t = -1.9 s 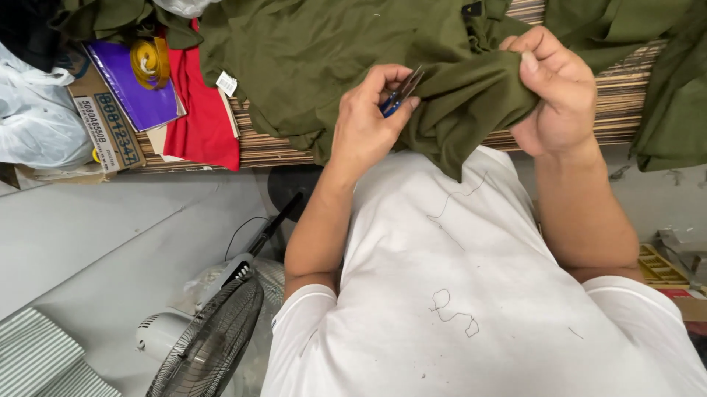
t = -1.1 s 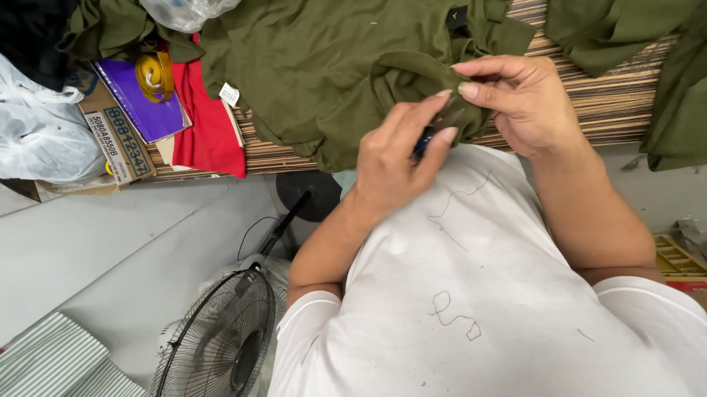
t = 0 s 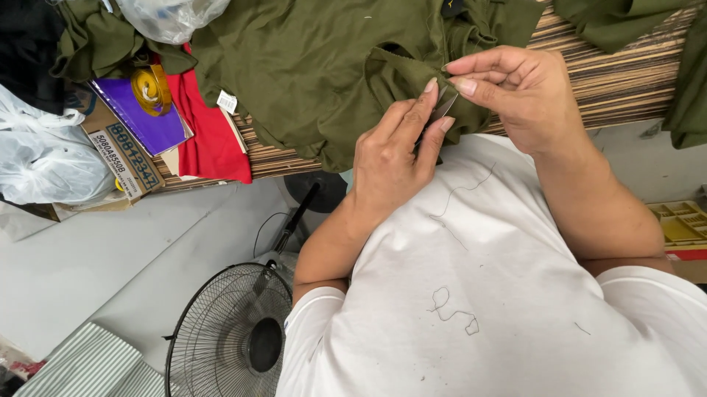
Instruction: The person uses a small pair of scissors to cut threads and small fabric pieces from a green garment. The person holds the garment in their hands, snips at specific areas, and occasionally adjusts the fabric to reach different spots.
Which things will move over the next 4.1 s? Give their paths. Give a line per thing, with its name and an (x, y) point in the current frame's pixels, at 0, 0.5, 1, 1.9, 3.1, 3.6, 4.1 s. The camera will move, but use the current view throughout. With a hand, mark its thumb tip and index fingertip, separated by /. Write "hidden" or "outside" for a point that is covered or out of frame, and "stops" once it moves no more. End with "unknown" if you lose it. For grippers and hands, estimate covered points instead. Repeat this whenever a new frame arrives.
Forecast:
small blue-handled thread scissors: (435, 115) (436, 117) (432, 120) (409, 141) (366, 139) (458, 155) (422, 122)
left hand: (446, 119)/(432, 84) (444, 121)/(433, 87) (446, 121)/(432, 90) (433, 139)/(419, 109) (396, 129)/(385, 122) (464, 149)/(470, 138) (441, 113)/(441, 104)
right hand: (459, 86)/(455, 66) (458, 88)/(455, 67) (455, 97)/(449, 72) (439, 103)/(432, 74) (454, 77)/(466, 49) (478, 108)/(472, 101) (504, 97)/(489, 105)

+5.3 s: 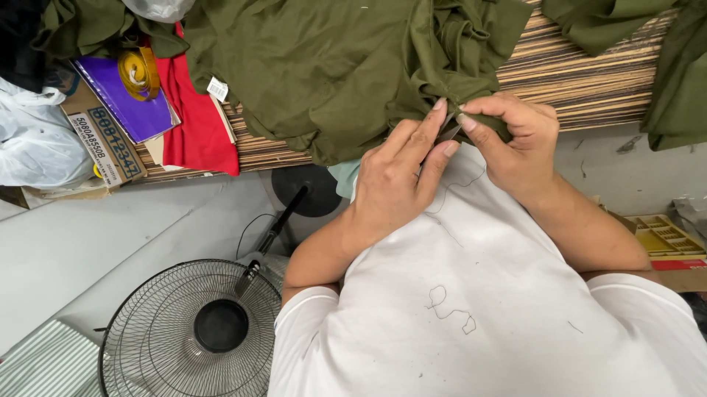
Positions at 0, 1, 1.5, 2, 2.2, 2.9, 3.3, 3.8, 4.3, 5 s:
small blue-handled thread scissors: (442, 136) (440, 125) (386, 99) (394, 96) (448, 132) (450, 127) (446, 124) (411, 103) (409, 110) (444, 127)
left hand: (452, 146)/(445, 102) (443, 136)/(444, 109) (408, 90)/(405, 89) (433, 108)/(408, 63) (448, 139)/(448, 97) (450, 139)/(447, 98) (444, 133)/(450, 104) (431, 91)/(425, 91) (447, 115)/(427, 59) (447, 138)/(444, 98)
right hand: (460, 116)/(467, 112) (462, 120)/(454, 118) (483, 109)/(484, 106) (475, 97)/(480, 98) (480, 98)/(478, 102) (475, 106)/(474, 107) (473, 110)/(468, 110) (499, 104)/(495, 105) (468, 103)/(473, 100) (463, 109)/(463, 108)

